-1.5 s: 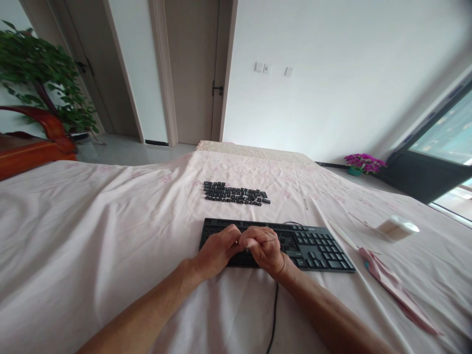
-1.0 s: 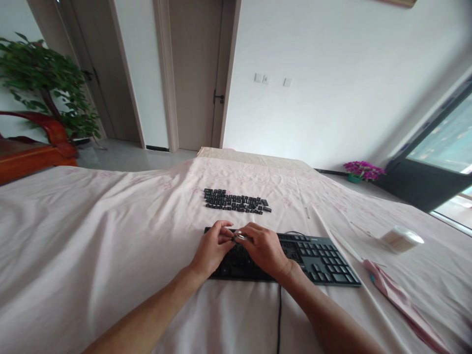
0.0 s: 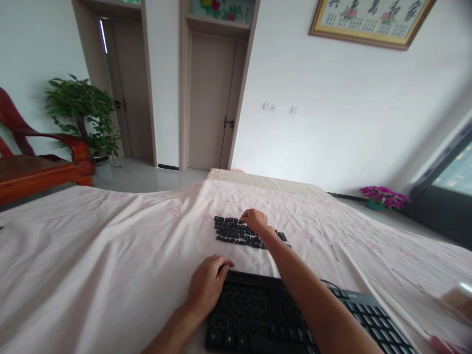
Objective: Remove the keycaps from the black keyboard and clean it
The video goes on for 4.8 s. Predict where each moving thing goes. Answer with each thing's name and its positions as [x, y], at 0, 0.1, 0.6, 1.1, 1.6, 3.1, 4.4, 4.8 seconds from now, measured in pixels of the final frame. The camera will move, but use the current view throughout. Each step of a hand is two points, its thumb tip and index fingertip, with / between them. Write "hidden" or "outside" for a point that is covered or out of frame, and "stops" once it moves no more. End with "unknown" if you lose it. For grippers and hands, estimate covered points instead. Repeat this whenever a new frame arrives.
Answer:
black keyboard: [299, 317] [299, 317] [299, 317] [292, 314] [290, 313] [276, 302] stops
small metal keycap puller: hidden hidden [293, 249] hidden hidden [284, 279] [265, 298] [280, 300]
left hand: [226, 266]/[234, 267] [226, 266]/[234, 267] [226, 266]/[233, 267] [227, 270]/[233, 269] [227, 271]/[232, 267] [236, 273]/[242, 274] [248, 309]/[245, 307] [250, 307]/[246, 304]
right hand: [244, 221]/[243, 220] [243, 221]/[242, 220] [289, 248]/[285, 248] [374, 314]/[368, 299] [398, 329]/[400, 339] [276, 262]/[266, 265] [252, 299]/[247, 312] [261, 301]/[251, 311]

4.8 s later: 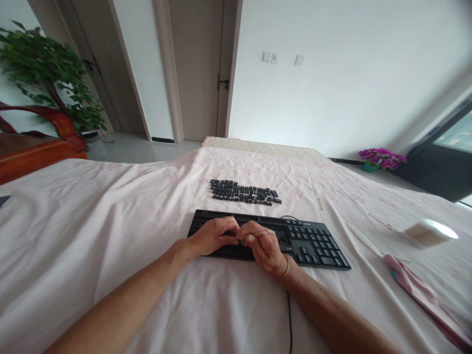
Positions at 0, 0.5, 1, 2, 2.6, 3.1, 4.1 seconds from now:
small metal keycap puller: [264, 233] [246, 217] [245, 208] hidden [256, 208] [260, 227] [262, 238]
black keycap: hidden [239, 216] [238, 214] [241, 182] stops
left hand: [241, 241]/[238, 240] [234, 230]/[237, 213] [234, 225]/[235, 206] [230, 227]/[237, 221] [231, 228]/[238, 226] [237, 242]/[243, 240] [248, 246]/[244, 247]
right hand: [248, 235]/[240, 242] [248, 217]/[241, 222] [241, 215]/[240, 215] [243, 182]/[242, 182] [253, 194]/[247, 200] [251, 223]/[242, 234] [251, 239]/[244, 250]

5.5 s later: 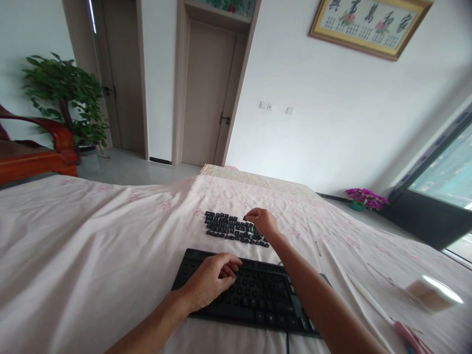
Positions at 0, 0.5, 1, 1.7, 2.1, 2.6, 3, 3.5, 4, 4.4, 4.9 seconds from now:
small metal keycap puller: hidden hidden [254, 210] [270, 275] [263, 282] [273, 302] [289, 309] [248, 278] hidden hidden hidden
black keycap: hidden hidden hidden hidden hidden hidden [248, 282] [241, 279] [248, 218] [244, 219] [244, 221]
left hand: [232, 281]/[242, 267] [231, 279]/[242, 270] [231, 279]/[242, 273] [240, 290]/[253, 285] [244, 299]/[245, 301] [254, 304]/[248, 304] [247, 288]/[252, 279] [243, 285]/[243, 247] [239, 280]/[248, 263] [240, 280]/[249, 268] [241, 279]/[249, 272]
right hand: [249, 218]/[248, 217] [243, 218]/[242, 218] [247, 208]/[246, 215] [264, 272]/[260, 280] [251, 288]/[246, 298] [260, 299]/[251, 308] [266, 294]/[252, 287] [246, 279]/[242, 281] [253, 216]/[252, 217] [248, 217]/[246, 217] [248, 215]/[248, 217]

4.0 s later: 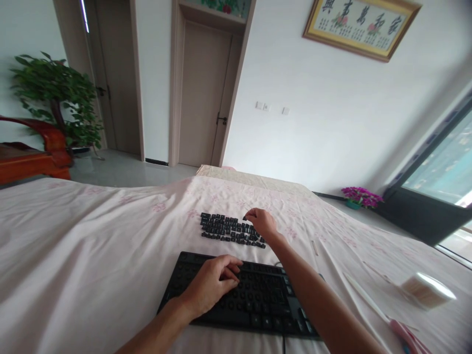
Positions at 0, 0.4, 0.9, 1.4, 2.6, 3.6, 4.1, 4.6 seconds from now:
small metal keycap puller: hidden hidden hidden [263, 267] [285, 301] [254, 269] hidden hidden
black keycap: hidden hidden hidden hidden hidden [245, 278] [248, 218] [246, 221]
left hand: [234, 283]/[243, 265] [235, 283]/[244, 270] [236, 281]/[244, 274] [237, 284]/[247, 281] [259, 307]/[254, 309] [240, 291]/[247, 260] [239, 283]/[246, 267] [240, 283]/[248, 275]
right hand: [249, 217]/[248, 217] [244, 218]/[243, 218] [244, 216]/[244, 217] [262, 250]/[253, 253] [270, 303]/[257, 310] [252, 280]/[249, 279] [251, 218]/[250, 217] [249, 221]/[247, 220]

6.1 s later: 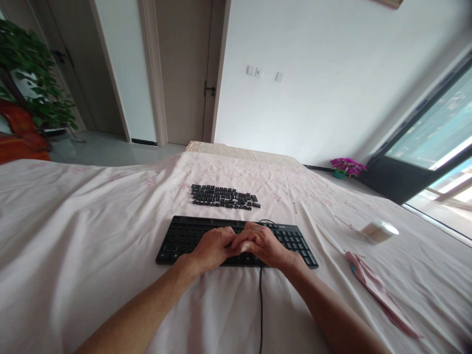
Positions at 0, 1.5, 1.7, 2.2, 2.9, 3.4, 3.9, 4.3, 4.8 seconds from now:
small metal keycap puller: [251, 236] hidden hidden hidden [254, 181] [263, 234] [265, 235] [273, 243] [263, 223]
left hand: [242, 249]/[237, 252] [232, 237]/[237, 220] [232, 236]/[238, 222] [233, 237]/[241, 226] [232, 238]/[241, 230] [238, 248]/[248, 241] [246, 254]/[247, 249] [253, 253]/[252, 249] [243, 243]/[249, 225]
right hand: [239, 248]/[233, 252] [248, 198]/[247, 198] [247, 187]/[246, 188] [242, 189]/[242, 189] [248, 178]/[243, 189] [260, 227]/[256, 232] [254, 239]/[249, 246] [262, 245]/[254, 249] [259, 234]/[249, 232]

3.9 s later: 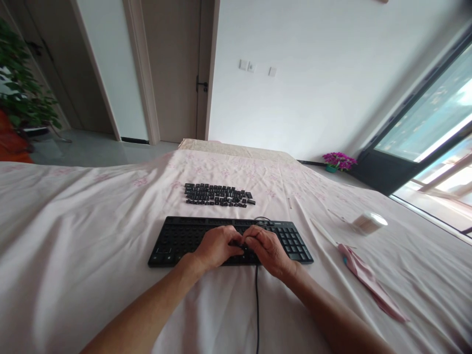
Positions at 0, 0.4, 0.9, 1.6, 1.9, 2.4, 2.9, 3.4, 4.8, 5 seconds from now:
small metal keycap puller: [260, 232] [268, 240] [257, 221] hidden hidden hidden [254, 200] [262, 230] [276, 228] [275, 233]
black keycap: hidden hidden [243, 228] [246, 192] [240, 186] stops
left hand: [241, 252]/[242, 247] [247, 251]/[247, 247] [238, 241]/[243, 223] [234, 236]/[240, 221] [233, 237]/[242, 224] [234, 237]/[244, 225] [234, 238]/[243, 229] [240, 246]/[248, 235] [250, 253]/[251, 247] [252, 250]/[249, 249]
right hand: [248, 237]/[243, 244] [257, 242]/[248, 247] [254, 232]/[243, 230] [248, 193]/[247, 193] [242, 184]/[242, 186] [241, 186]/[240, 187] [252, 187]/[245, 197] [263, 223]/[257, 229] [252, 237]/[257, 243] [250, 240]/[257, 248]

